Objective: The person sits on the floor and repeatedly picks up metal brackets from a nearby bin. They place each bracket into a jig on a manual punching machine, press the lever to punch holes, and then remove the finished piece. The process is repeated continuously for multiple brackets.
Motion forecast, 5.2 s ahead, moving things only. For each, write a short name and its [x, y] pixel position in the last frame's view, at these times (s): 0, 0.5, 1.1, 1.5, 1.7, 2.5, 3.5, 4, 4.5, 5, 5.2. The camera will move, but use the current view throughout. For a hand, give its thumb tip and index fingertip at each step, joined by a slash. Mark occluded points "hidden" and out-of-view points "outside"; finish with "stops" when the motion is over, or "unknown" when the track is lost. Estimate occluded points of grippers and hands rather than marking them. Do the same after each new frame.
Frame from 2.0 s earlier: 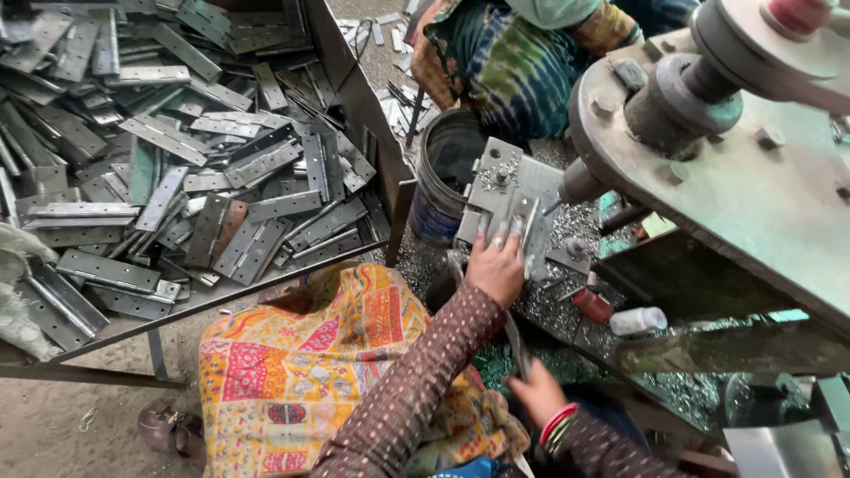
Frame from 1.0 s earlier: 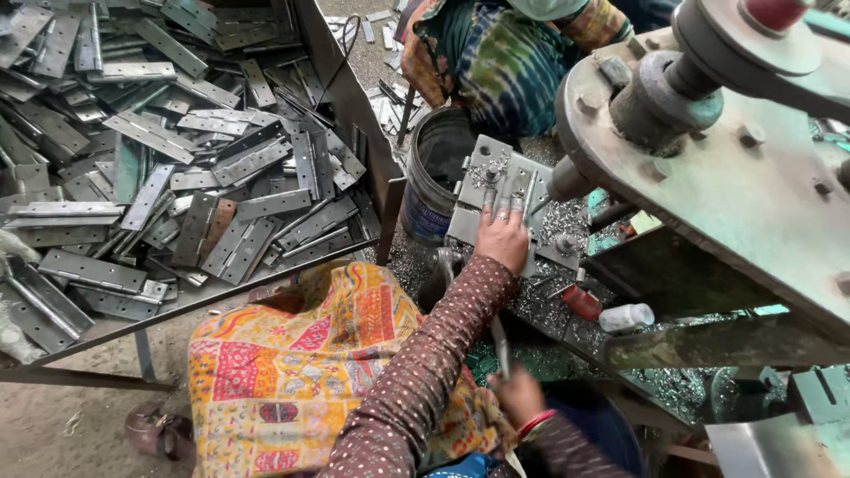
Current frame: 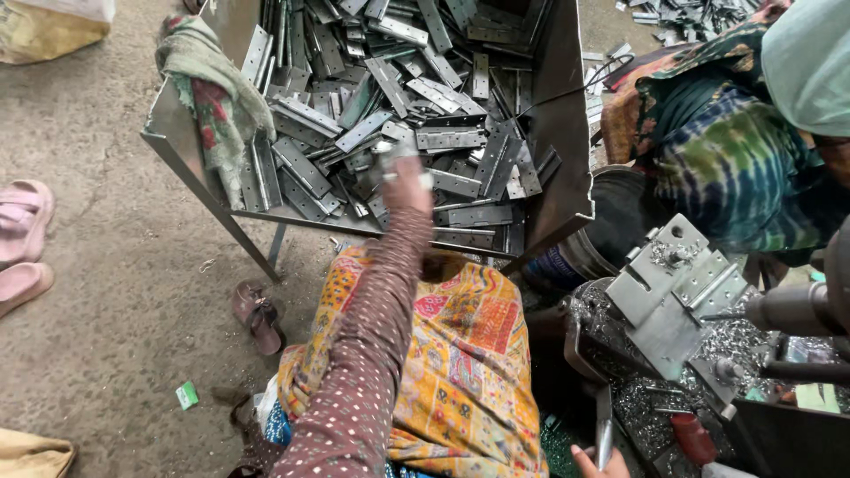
bent metal lever handle: [603, 422] [601, 418] [595, 417] [569, 408] [577, 407] [561, 408] [583, 401] [583, 402] [595, 410] stops
steel hinge: [400, 162] [442, 165] [646, 320] [663, 308] [660, 308] [668, 308] [693, 270] [672, 296] [678, 312] [663, 303] [673, 314]
left hand: [424, 171]/[423, 171] [452, 172]/[449, 164] [639, 357]/[644, 330] [643, 330]/[649, 308] [639, 328]/[647, 308] [637, 330]/[642, 317] [661, 306]/[664, 293] [653, 331]/[658, 314] [706, 349]/[705, 338] [660, 337]/[645, 302] [648, 336]/[656, 317]
right hand: [565, 443]/[577, 452] [565, 440]/[577, 453] [566, 431]/[586, 435] [549, 425]/[568, 433] [548, 429]/[566, 437] [544, 424]/[568, 432] [545, 430]/[565, 436] [560, 430]/[579, 440] [567, 425]/[585, 440] [569, 426]/[589, 440] [565, 425]/[584, 435]

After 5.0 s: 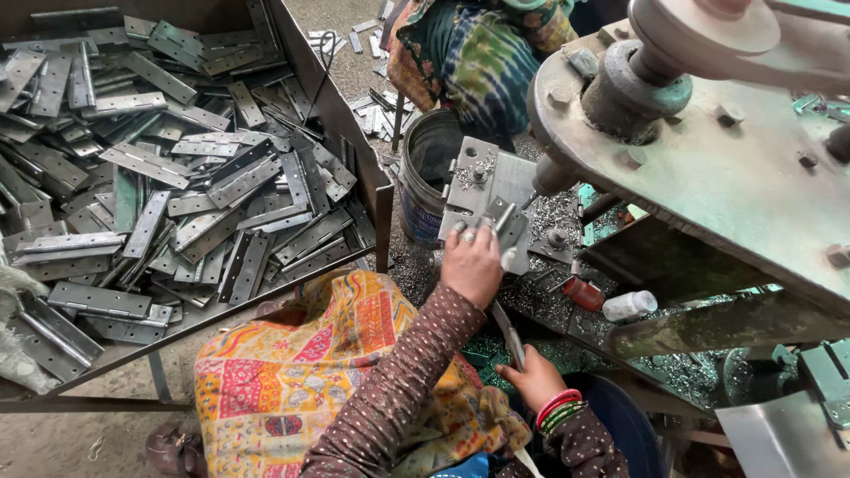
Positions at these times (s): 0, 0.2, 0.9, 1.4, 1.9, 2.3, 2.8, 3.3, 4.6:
bent metal lever handle: [510, 335] [512, 337] [495, 352] [501, 345] [507, 345] [520, 336] [516, 332] [513, 339] [496, 346]
steel hinge: [501, 226] [510, 231] [508, 216] [511, 198] [515, 182] [516, 182] [516, 182] [516, 182] hidden
steel hinge: hidden hidden hidden hidden hidden hidden [320, 205] [504, 250] [510, 199]
left hand: [512, 256]/[488, 234] [501, 261]/[500, 241] [500, 240]/[496, 228] [503, 233]/[505, 226] [503, 222]/[501, 223] [346, 230]/[332, 219] [334, 238]/[326, 213] [512, 287]/[498, 259] [510, 229]/[506, 224]

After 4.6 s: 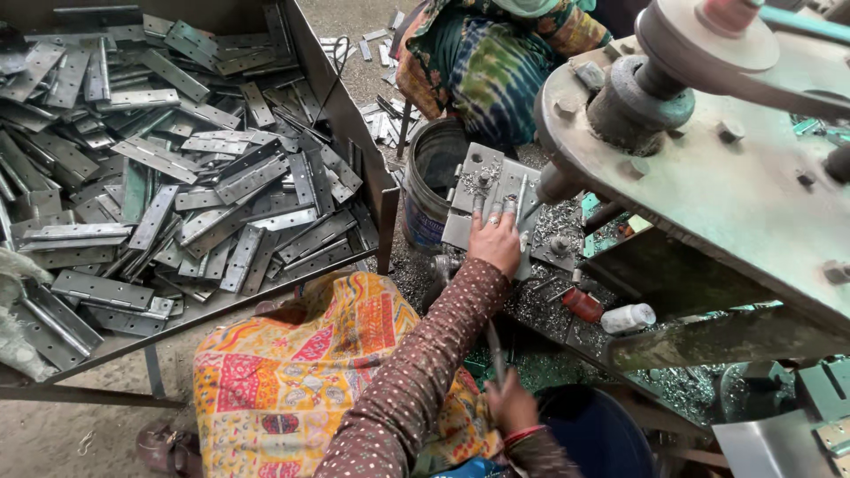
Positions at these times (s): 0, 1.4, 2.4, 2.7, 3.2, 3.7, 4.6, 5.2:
bent metal lever handle: [495, 352] [512, 335] [495, 348] [502, 339] [495, 351] [502, 350] [517, 342] [505, 346]
steel hinge: [517, 206] [501, 215] [513, 233] [513, 211] [520, 199] [536, 183] [520, 178] [520, 178]
steel hinge: hidden hidden hidden hidden hidden hidden [292, 195] [503, 249]
left hand: [515, 235]/[511, 231] [550, 241]/[542, 232] [504, 264]/[501, 248] [504, 246]/[503, 236] [514, 230]/[513, 219] [526, 220]/[524, 219] [294, 200]/[283, 172] [523, 278]/[497, 247]
right hand: [492, 377]/[509, 374] [499, 366]/[519, 363] [489, 374]/[506, 367] [492, 375]/[513, 366] [491, 372]/[510, 369] [492, 374]/[510, 369] [510, 377]/[527, 372] [498, 372]/[520, 366]

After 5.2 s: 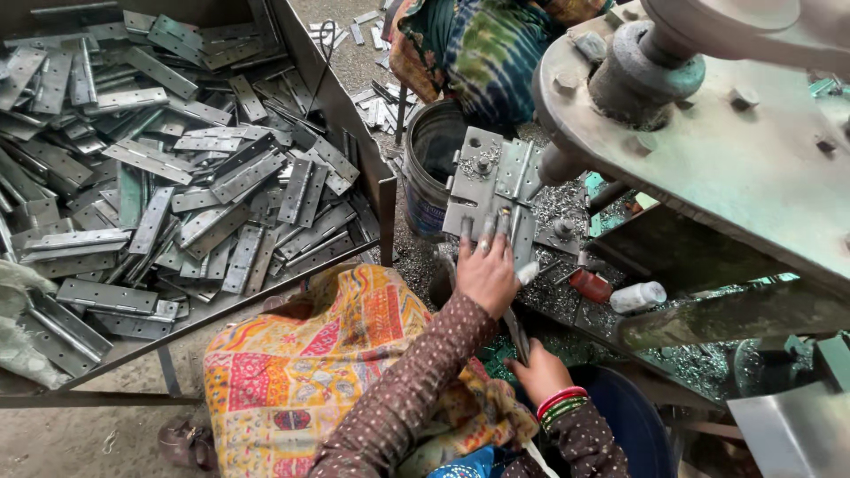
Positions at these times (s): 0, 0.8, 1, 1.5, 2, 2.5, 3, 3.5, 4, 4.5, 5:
bent metal lever handle: [515, 333] [507, 340] [515, 328] [515, 327] [506, 333] [516, 333] [522, 324] [523, 324] [514, 331] [510, 333] [504, 347]
steel hinge: [510, 236] [522, 225] [516, 209] [519, 186] [523, 170] [514, 230] [485, 216] [524, 222] [519, 201] [520, 185] [520, 176]
left hand: [531, 265]/[504, 234] [511, 255]/[508, 235] [508, 239]/[508, 226] [515, 222]/[513, 211] [515, 206]/[512, 198] [506, 258]/[504, 238] [538, 224]/[533, 209] [519, 245]/[513, 224] [509, 228]/[508, 213] [513, 222]/[511, 214] [514, 208]/[512, 203]

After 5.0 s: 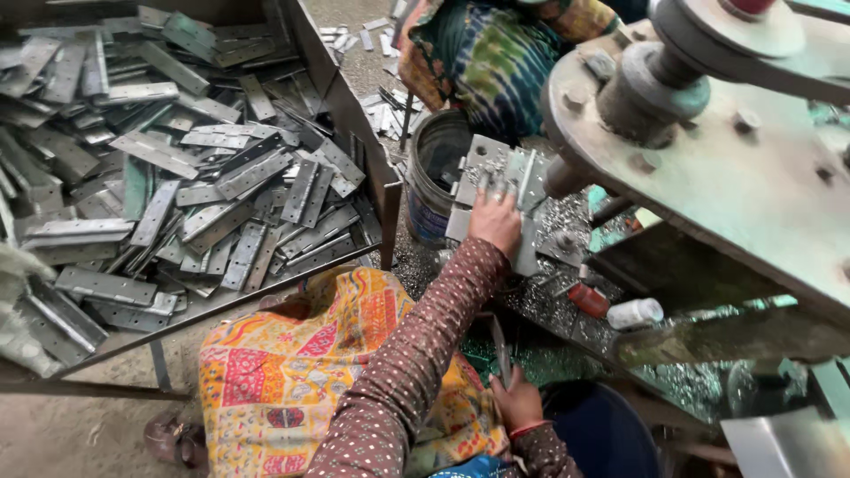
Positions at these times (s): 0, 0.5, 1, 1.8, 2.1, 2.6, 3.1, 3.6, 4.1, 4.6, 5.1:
bent metal lever handle: [501, 351] [508, 351] [521, 326] [518, 328] [505, 338] [512, 341] [514, 326] stops
steel hinge: [523, 181] [535, 169] [535, 169] [535, 169] [535, 169] hidden hidden hidden hidden hidden hidden
steel hinge: hidden [309, 187] [332, 174] [523, 223] [525, 223] [527, 212] [528, 175] [529, 185] [530, 234] [495, 211] [531, 224]
left hand: [517, 212]/[514, 207] [350, 195]/[322, 171] [325, 194]/[316, 189] [516, 252]/[512, 235] [521, 249]/[510, 236] [515, 236]/[512, 227] [514, 216]/[517, 206] [520, 223]/[517, 219] [527, 242]/[530, 238] [513, 236]/[492, 212] [533, 258]/[514, 237]
right hand: [494, 371]/[513, 365] [494, 376]/[509, 371] [510, 355]/[531, 358] [506, 358]/[527, 356] [497, 363]/[514, 361] [500, 367]/[519, 363] [501, 364]/[520, 360] stops

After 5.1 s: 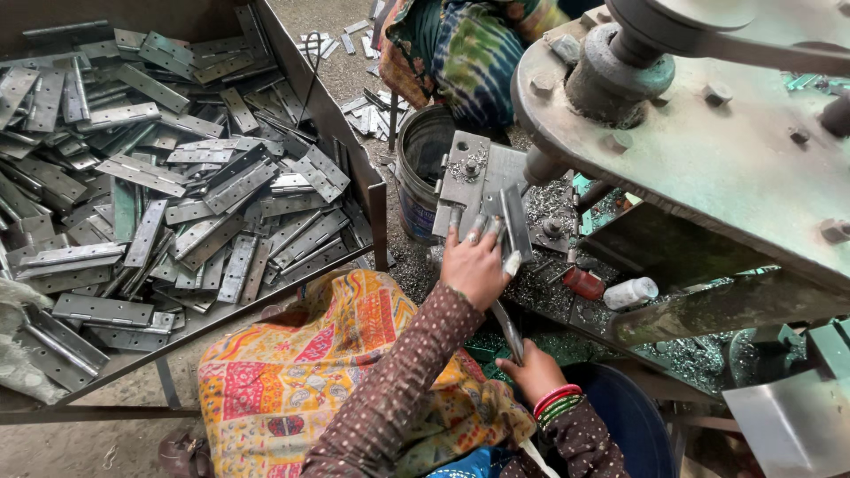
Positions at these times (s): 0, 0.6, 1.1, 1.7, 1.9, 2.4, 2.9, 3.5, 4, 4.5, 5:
bent metal lever handle: [509, 332] [509, 335] [509, 336] [506, 335] [506, 336] [501, 338] [494, 345] [501, 340] [511, 337] [512, 333] [503, 336]
steel hinge: [509, 224] [499, 226] [498, 250] [495, 231] [496, 224] [498, 202] [502, 189] [508, 171] [498, 182] stops
left hand: [513, 259]/[493, 239] [502, 265]/[496, 239] [490, 296]/[488, 271] [487, 263]/[481, 245] [488, 253]/[485, 236] [493, 232]/[488, 221] [496, 223]/[493, 216] [495, 223]/[492, 217] [326, 238]/[325, 218] [319, 241]/[323, 228] [319, 244]/[314, 230]
right hand: [498, 362]/[520, 358] [497, 362]/[518, 356] [496, 362]/[518, 361] [497, 361]/[519, 357] [492, 367]/[511, 362] [494, 365]/[511, 360] [490, 365]/[513, 352] [486, 374]/[504, 366] [498, 369]/[521, 367] stops

